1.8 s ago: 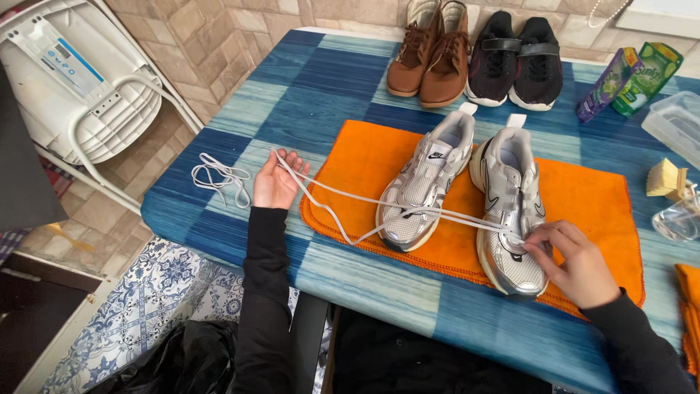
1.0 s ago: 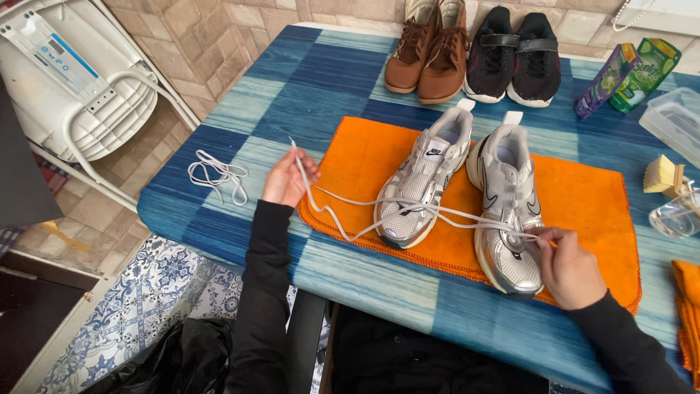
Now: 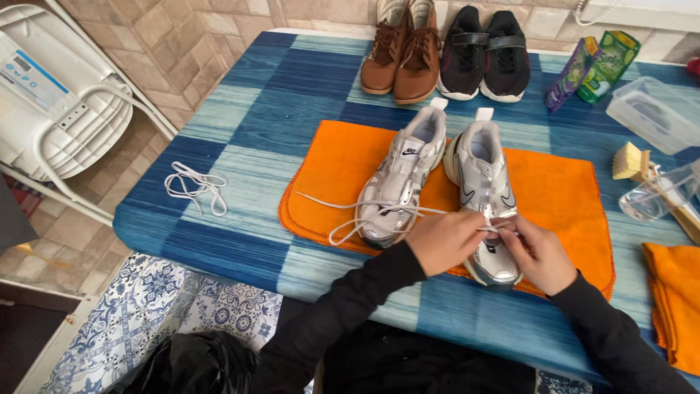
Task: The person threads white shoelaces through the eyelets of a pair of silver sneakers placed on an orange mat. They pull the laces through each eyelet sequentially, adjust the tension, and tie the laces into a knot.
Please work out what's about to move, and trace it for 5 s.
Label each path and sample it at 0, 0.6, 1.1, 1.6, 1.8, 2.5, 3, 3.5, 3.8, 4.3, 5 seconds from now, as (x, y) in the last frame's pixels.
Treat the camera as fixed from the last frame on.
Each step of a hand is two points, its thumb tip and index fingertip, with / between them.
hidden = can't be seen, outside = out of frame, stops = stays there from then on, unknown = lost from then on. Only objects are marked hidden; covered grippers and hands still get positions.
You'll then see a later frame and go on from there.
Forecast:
white shoelace: (399, 209) (400, 206) (409, 200) (408, 201) (408, 200) (443, 222) (435, 217) (418, 213) (396, 212) (337, 198) (386, 207)
left hand: (484, 233)/(478, 232) (472, 215)/(470, 205) (487, 246)/(467, 219) (489, 245)/(464, 217) (471, 213)/(471, 197) (448, 196)/(435, 200) (404, 178)/(393, 181) (370, 202)/(353, 203) (345, 216)/(338, 218) (249, 163)/(248, 187) (313, 210)/(312, 210)
right hand: (504, 233)/(494, 230) (517, 231)/(517, 236) (504, 235)/(502, 247) (524, 237)/(521, 251) (515, 239)/(508, 243) (498, 254)/(501, 228) (498, 254)/(500, 228) (494, 247)/(489, 224) (436, 232)/(436, 206) (441, 227)/(454, 226) (462, 203)/(451, 198)

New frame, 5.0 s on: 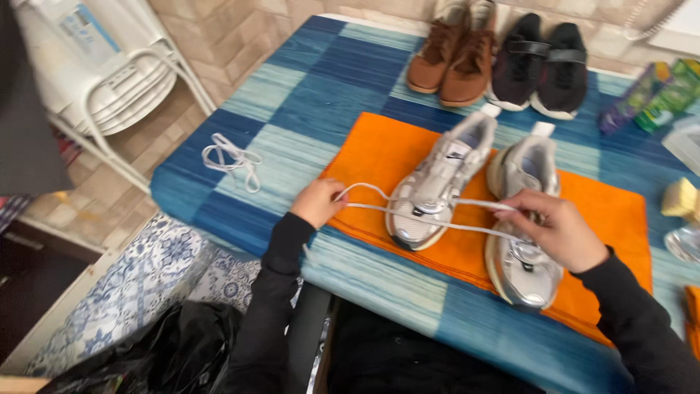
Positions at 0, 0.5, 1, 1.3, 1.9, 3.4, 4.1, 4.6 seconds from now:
white shoelace: (421, 210) (466, 218) (540, 233) (531, 238) (535, 241) (553, 266) (550, 286) (609, 286)
left hand: (345, 202)/(344, 202) (371, 187)/(352, 198) (550, 225)/(546, 219) (516, 243)/(520, 225) (541, 238)/(524, 238) (545, 273)/(552, 281) (560, 254)/(579, 255) (495, 262)/(499, 259)
right hand: (504, 217)/(493, 211) (575, 231)/(565, 236) (562, 246)/(589, 221) (545, 258)/(544, 241) (560, 239)/(557, 243) (576, 283)/(568, 259) (566, 311)/(539, 301) (651, 279)/(635, 294)

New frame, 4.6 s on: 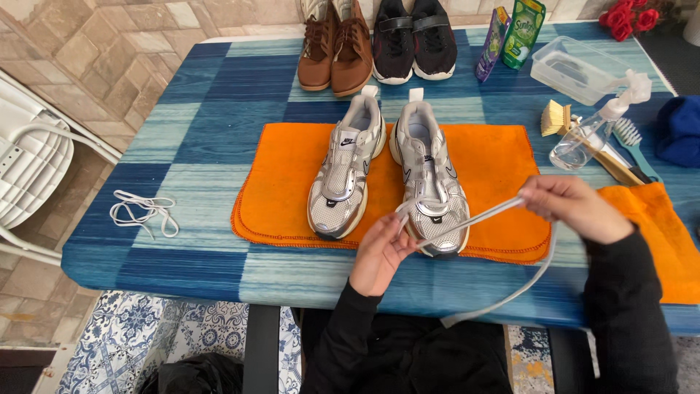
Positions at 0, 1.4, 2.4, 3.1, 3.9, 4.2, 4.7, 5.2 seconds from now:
white shoelace: (492, 211) (531, 208) (521, 198) (508, 219) (472, 206) (469, 175) (476, 184) (505, 189)
left hand: (396, 224)/(401, 219) (398, 183)/(400, 195) (455, 195)/(423, 181) (434, 138)/(431, 155) (437, 156)/(434, 161) (420, 167)/(428, 161) (422, 197)/(423, 188) (420, 199)/(416, 200)
right hand: (525, 194)/(519, 211) (556, 190)/(550, 205) (539, 186)/(538, 202) (558, 177)/(557, 206) (493, 200)/(491, 195) (435, 212)/(447, 204) (436, 211)/(437, 200) (562, 143)/(571, 164)

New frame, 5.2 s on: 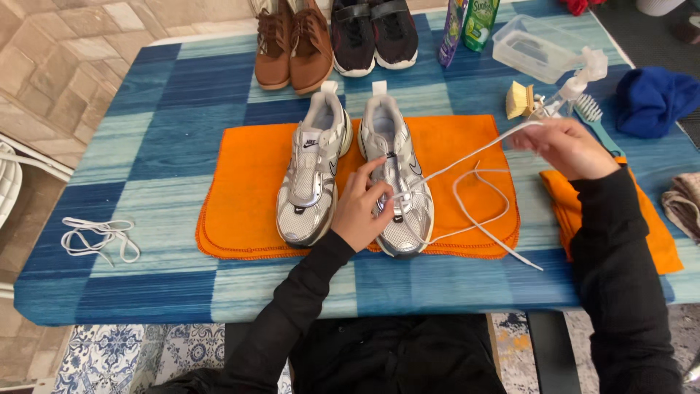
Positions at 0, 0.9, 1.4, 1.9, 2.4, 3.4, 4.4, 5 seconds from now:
white shoelace: (476, 181) (447, 179) (474, 167) (476, 168) (456, 185) (474, 184) (459, 189) (464, 175)
left hand: (391, 200)/(388, 200) (384, 205)/(380, 207) (383, 206)/(378, 204) (384, 220)/(391, 192) (384, 219)/(391, 191) (398, 217)/(402, 183) (391, 221)/(399, 188) (391, 221)/(398, 188)
right hand: (528, 129)/(538, 150) (446, 172)/(467, 149) (394, 209)/(395, 204) (392, 212)/(395, 212) (433, 192)/(426, 192) (414, 207)/(409, 201) (451, 197)/(446, 195) (420, 212)/(426, 221)

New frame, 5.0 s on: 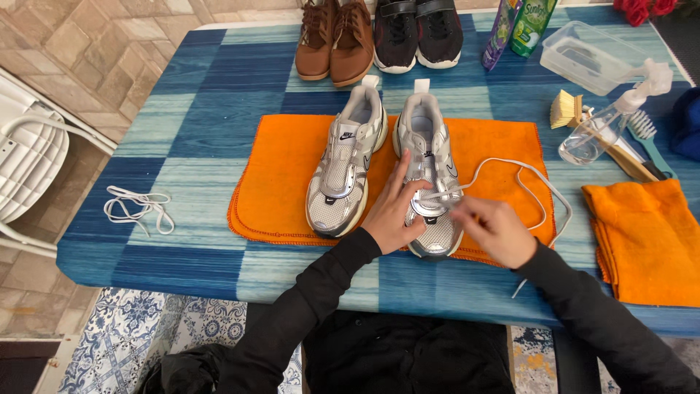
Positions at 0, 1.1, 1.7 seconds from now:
white shoelace: (503, 181) (517, 182) (537, 189)
left hand: (421, 221)/(432, 188) (420, 222)/(426, 197) (471, 208)/(482, 199)
right hand: (453, 214)/(457, 224) (559, 166)/(584, 183) (548, 179)/(547, 166)

